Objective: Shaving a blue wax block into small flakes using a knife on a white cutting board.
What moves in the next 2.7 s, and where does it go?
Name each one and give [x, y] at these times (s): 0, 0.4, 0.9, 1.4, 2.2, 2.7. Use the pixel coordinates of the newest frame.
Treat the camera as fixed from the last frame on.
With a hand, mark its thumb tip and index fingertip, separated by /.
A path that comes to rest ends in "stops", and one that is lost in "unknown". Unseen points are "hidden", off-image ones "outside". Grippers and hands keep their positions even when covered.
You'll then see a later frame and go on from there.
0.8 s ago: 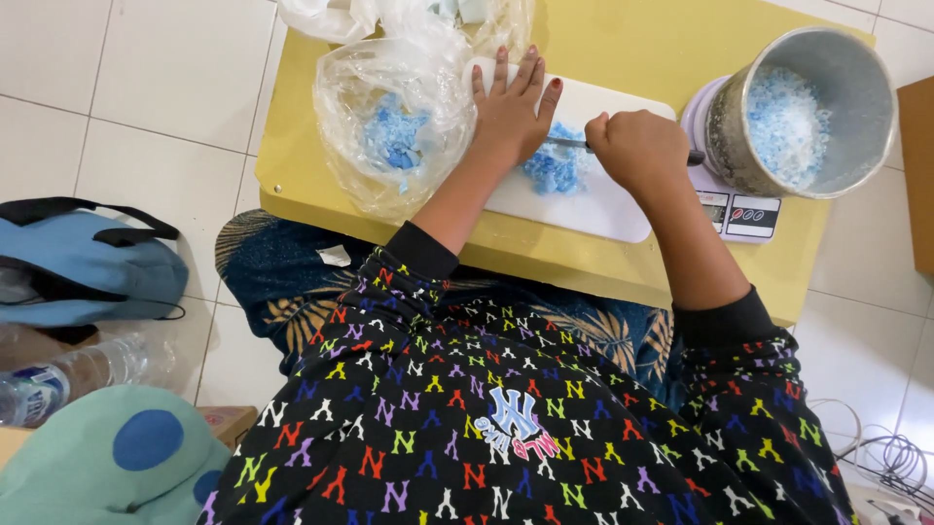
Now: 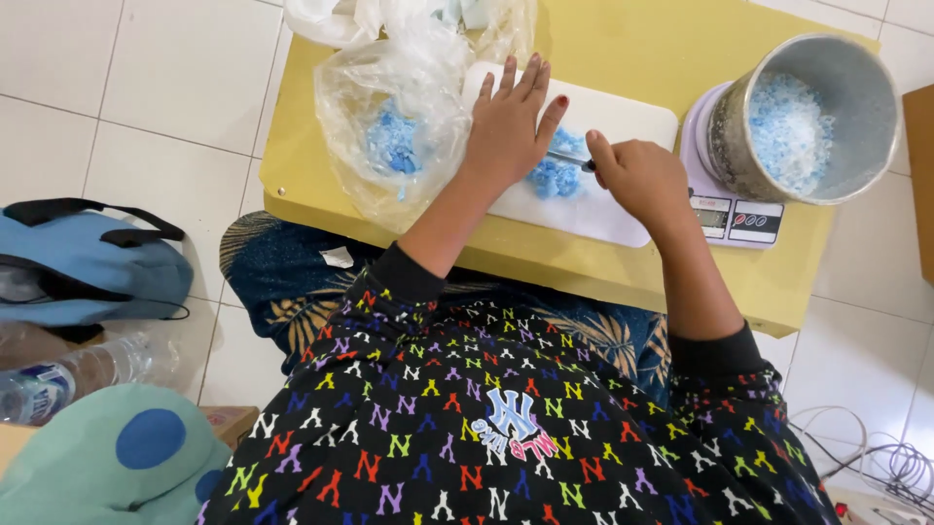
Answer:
black-handled knife: [581, 163] [573, 190] [587, 171] [583, 172] [580, 180] [576, 180]
left hand: [563, 104]/[547, 62] [554, 130]/[544, 77] [564, 117]/[543, 65] [563, 116]/[540, 67] [559, 129]/[535, 80] [555, 128]/[535, 82]
right hand: [594, 132]/[609, 196] [596, 172]/[608, 213] [614, 147]/[625, 193] [610, 148]/[624, 198] [604, 156]/[617, 200] [600, 157]/[614, 206]

